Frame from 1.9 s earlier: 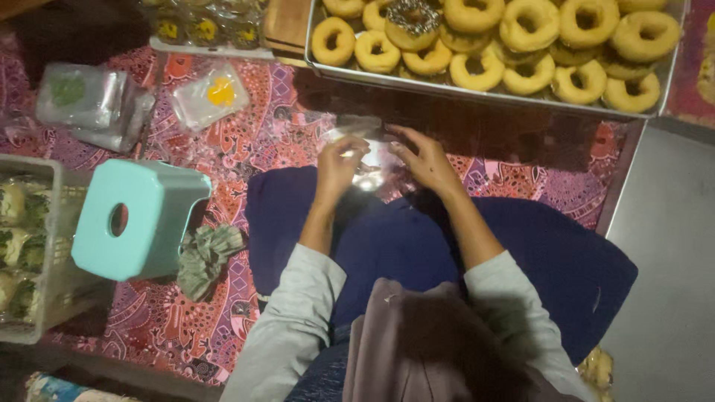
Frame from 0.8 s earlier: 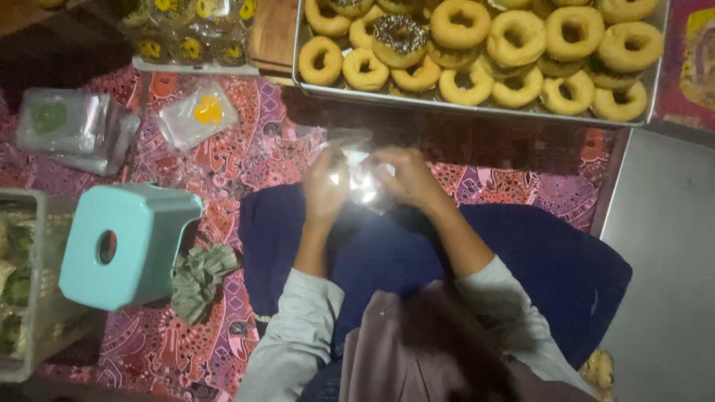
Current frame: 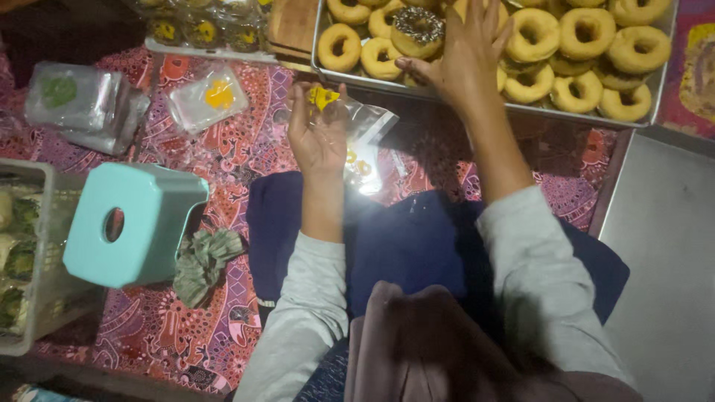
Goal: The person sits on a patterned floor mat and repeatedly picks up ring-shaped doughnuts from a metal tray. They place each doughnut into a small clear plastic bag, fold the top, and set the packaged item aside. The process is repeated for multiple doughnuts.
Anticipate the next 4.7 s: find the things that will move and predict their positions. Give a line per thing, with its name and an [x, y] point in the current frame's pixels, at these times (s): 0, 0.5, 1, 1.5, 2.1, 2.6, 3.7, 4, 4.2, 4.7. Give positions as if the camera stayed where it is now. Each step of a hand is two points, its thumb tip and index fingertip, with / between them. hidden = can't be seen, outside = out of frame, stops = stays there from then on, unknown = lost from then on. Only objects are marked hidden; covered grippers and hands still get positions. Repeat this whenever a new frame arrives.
chocolate sprinkle doughnut: [417, 31] [383, 131] [368, 148] [362, 142] [367, 105] [338, 198] [337, 226] [339, 242] [323, 227] [382, 201]
clear plastic bag with yellow logo: [349, 117] [330, 115] [346, 128] [355, 133] [356, 91] [335, 191] [337, 221] [338, 238] [321, 227] [382, 202]
left hand: [296, 98]/[301, 92] [286, 110]/[304, 98] [301, 121]/[314, 95] [320, 123]/[325, 115] [376, 148]/[334, 138] [354, 213]/[354, 201] [315, 234]/[307, 225] [305, 226]/[318, 223] [293, 231]/[298, 237] [366, 211]/[363, 210]
right hand: [405, 68]/[450, 11] [385, 155]/[395, 109] [374, 170]/[384, 132] [379, 171]/[381, 135] [386, 137]/[390, 95] [359, 200]/[351, 176] [339, 245]/[334, 217] [348, 217]/[333, 214] [336, 216]/[327, 210] [382, 198]/[397, 175]

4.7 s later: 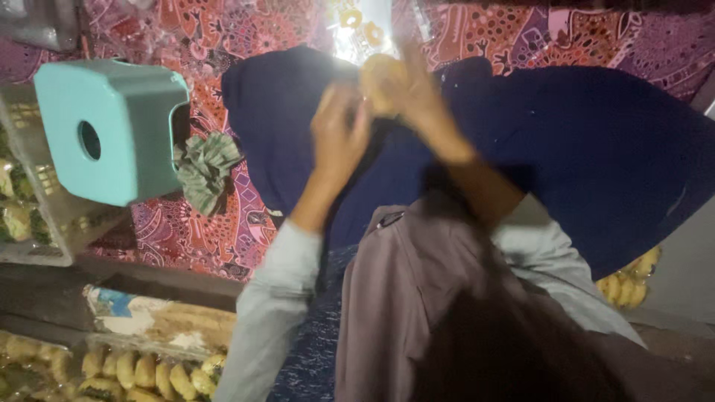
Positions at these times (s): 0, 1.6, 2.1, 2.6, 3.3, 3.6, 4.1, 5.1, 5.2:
chocolate sprinkle doughnut: [383, 85] hidden [512, 44] stops
clear plastic bag with yellow logo: [383, 85] hidden [512, 44] stops
chocolate sprinkle doughnut: hidden hidden hidden hidden outside [298, 118] [293, 121] [286, 124] [306, 134]
clear plastic bag with yellow logo: hidden outside outside outside outside [315, 120] [276, 158] [284, 131] [306, 140]
left hand: [361, 104]/[356, 102] outside outside outside [441, 95]/outside [326, 128]/[320, 112] [292, 148]/[290, 134] [276, 156]/[284, 161] [286, 151]/[291, 159]
right hand: [384, 79]/[404, 40] outside outside outside [403, 8]/outside [344, 108]/[337, 80] [295, 159]/[275, 143] [338, 120]/[343, 122] [345, 123]/[354, 127]

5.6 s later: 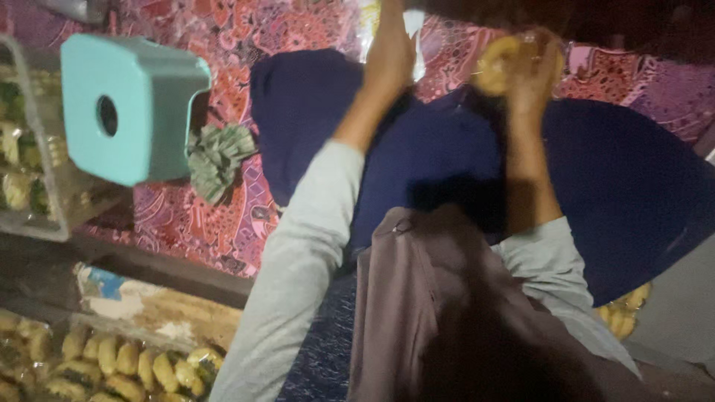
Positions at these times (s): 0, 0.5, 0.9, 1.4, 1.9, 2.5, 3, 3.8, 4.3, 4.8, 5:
chocolate sprinkle doughnut: [502, 65] [544, 77] stops
clear plastic bag with yellow logo: [502, 65] [544, 79] stops
clear plastic bag with yellow logo: hidden [401, 36] [442, 14] [450, 52] [453, 57] [480, 80] [482, 42] [495, 11] [490, 83] [474, 51] [487, 29]
left hand: [401, 34]/[396, 13] [386, 24]/[362, 13] [428, 10]/outside [432, 57]/[433, 49] [445, 40]/[443, 40] [474, 68]/[476, 51] [458, 36]/[463, 23] [490, 33]/[491, 19] [480, 62]/[490, 45] [463, 47]/[466, 38] [459, 35]/[464, 21]
right hand: [523, 46]/[532, 35] [434, 45]/[441, 27] [488, 58]/[514, 32] [480, 65]/[482, 46] [476, 50]/[492, 20] [529, 24]/[517, 6] [502, 68]/[501, 47] [536, 41]/[553, 14] [512, 44]/[521, 11] [501, 66]/[497, 51] [522, 65]/[536, 29]

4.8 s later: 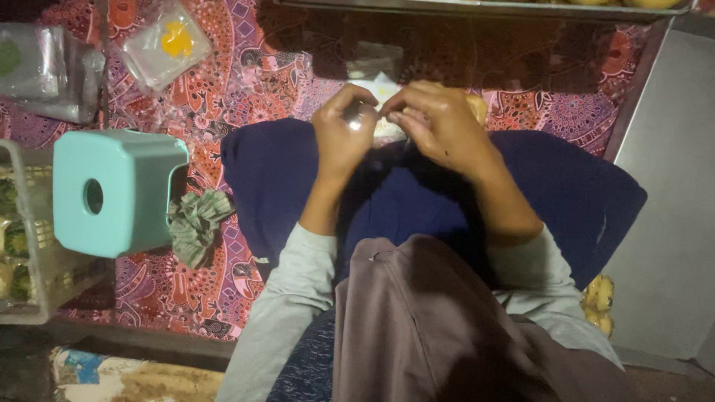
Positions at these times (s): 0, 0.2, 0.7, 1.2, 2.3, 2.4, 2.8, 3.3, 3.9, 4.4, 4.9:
chocolate sprinkle doughnut: hidden hidden hidden hidden [298, 194] [290, 200] [301, 211] [316, 193] [293, 171] [425, 117] [441, 97]
clear plastic bag with yellow logo: [378, 103] [377, 87] [368, 72] [301, 51] [297, 188] [293, 191] [300, 199] [315, 190] [293, 173] [424, 118] [441, 98]
left hand: [371, 101]/[372, 95] [365, 94]/[365, 84] [323, 52]/[311, 39] [247, 50]/[272, 37] [274, 175]/[285, 170] [265, 180]/[278, 176] [285, 185]/[286, 177] [267, 187]/[257, 177] [270, 189]/[278, 195] [411, 124]/[399, 111] [438, 85]/[433, 73]
right hand: [397, 110]/[391, 100] [402, 107]/[402, 81] [388, 88]/[391, 69] unknown

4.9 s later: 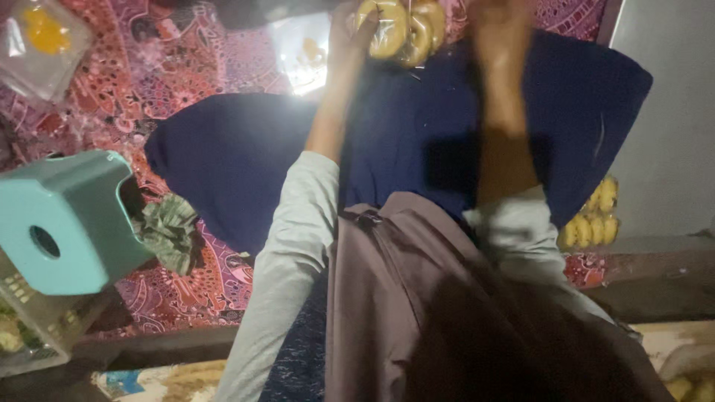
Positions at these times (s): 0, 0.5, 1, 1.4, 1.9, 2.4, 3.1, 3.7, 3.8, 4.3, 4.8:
chocolate sprinkle doughnut: [431, 22] [431, 22] [431, 22] [406, 37] [405, 26] [380, 31] [383, 50] [385, 44] [387, 47] [391, 44] [395, 47]
clear plastic bag with yellow logo: [431, 22] [431, 22] [431, 22] [406, 37] [407, 27] [380, 31] [383, 50] [385, 44] [387, 47] [391, 44] [396, 47]
chocolate sprinkle doughnut: [413, 39] [411, 26] [379, 42] [383, 60] [397, 38] [356, 49] [345, 77] [349, 80] [351, 80] [363, 81] [365, 86]
clear plastic bag with yellow logo: [413, 41] [411, 28] [384, 45] [386, 63] [399, 38] [358, 52] [348, 79] [352, 82] [353, 83] [365, 84] [367, 90]
chocolate sprinkle doughnut: [383, 28] [394, 30] [363, 51] [356, 78] [387, 41] [337, 71] [326, 98] [329, 100] [333, 100] [343, 100] [345, 104]
clear plastic bag with yellow logo: [383, 29] [394, 31] [363, 53] [357, 81] [387, 43] [339, 74] [328, 102] [331, 103] [335, 103] [345, 104] [346, 108]
left hand: [374, 14]/outside [381, 19]/[380, 9] [340, 30]/[356, 13] [329, 51]/[346, 33] [384, 26]/[374, 21] [309, 49]/[335, 30] [290, 73]/[322, 52] [292, 75]/[324, 59] [292, 75]/[324, 60] [309, 75]/[339, 60] [309, 76]/[337, 63]
right hand: [455, 15]/[454, 7] [443, 28]/[445, 23] [413, 48]/[414, 25] [449, 10]/[451, 7] [429, 40]/[427, 31] [413, 43]/[415, 27] [395, 54]/[405, 40] [388, 51]/[400, 32] [391, 52]/[400, 37] [389, 54]/[400, 40] [388, 60]/[399, 50]

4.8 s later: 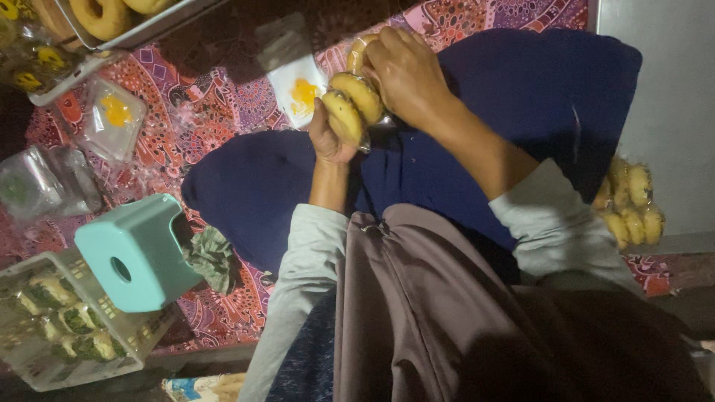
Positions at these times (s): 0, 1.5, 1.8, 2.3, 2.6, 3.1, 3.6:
chocolate sprinkle doughnut: [365, 58] [468, 85] hidden hidden hidden [682, 181] [682, 181]
clear plastic bag with yellow logo: [365, 58] [470, 83] hidden hidden hidden [682, 181] [682, 181]
chocolate sprinkle doughnut: [356, 98] [467, 98] hidden hidden hidden [702, 177] [702, 177]
clear plastic bag with yellow logo: [359, 100] [467, 98] hidden hidden hidden [702, 177] [702, 177]
chocolate sprinkle doughnut: [343, 117] [450, 111] outside outside stops
clear plastic bag with yellow logo: [345, 121] [450, 111] outside outside stops
clear plastic bag with yellow logo: hidden hidden hidden [354, 82] [354, 82] [339, 61] [285, 48]
left hand: [313, 101]/[337, 84] [398, 86]/[414, 39] [596, 167]/[607, 94] [425, 120]/[417, 97] [349, 72]/[339, 67] [350, 64]/[341, 53] [311, 44]/[291, 25]
right hand: [365, 70]/[372, 59] [429, 134]/[467, 54] [712, 181]/outside outside [687, 145]/[688, 147] [490, 40]/[495, 10] [340, 42]/[333, 19]

